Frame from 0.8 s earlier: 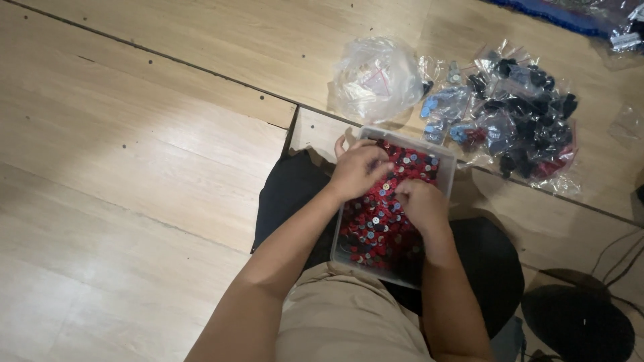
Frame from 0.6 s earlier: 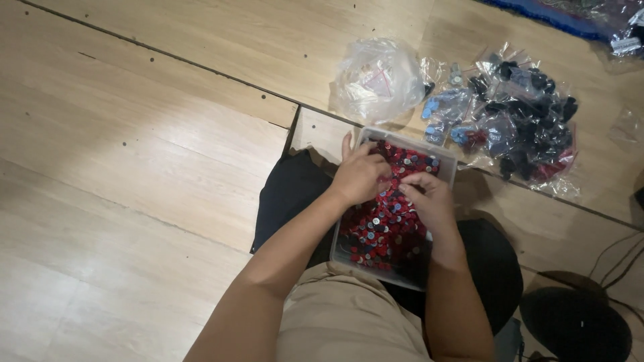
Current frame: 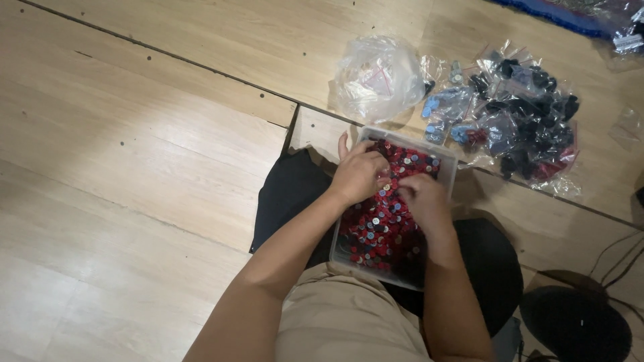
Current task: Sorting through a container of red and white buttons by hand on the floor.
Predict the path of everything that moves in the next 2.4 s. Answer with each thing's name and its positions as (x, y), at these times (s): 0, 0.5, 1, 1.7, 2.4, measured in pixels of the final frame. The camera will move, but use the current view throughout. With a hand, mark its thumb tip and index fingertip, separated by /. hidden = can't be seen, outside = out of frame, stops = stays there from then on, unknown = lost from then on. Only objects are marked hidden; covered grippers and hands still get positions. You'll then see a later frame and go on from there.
small red button: hidden (400, 184) (391, 173) (398, 171) (402, 172)
left hand: (386, 183)/(383, 174) (384, 183)/(383, 175) (387, 181)/(384, 174) (392, 176)/(391, 174) (398, 176)/(398, 171)
right hand: (402, 191)/(399, 185) (403, 188)/(400, 182) (398, 178)/(392, 174) (410, 179)/(404, 169) (400, 179)/(399, 180)

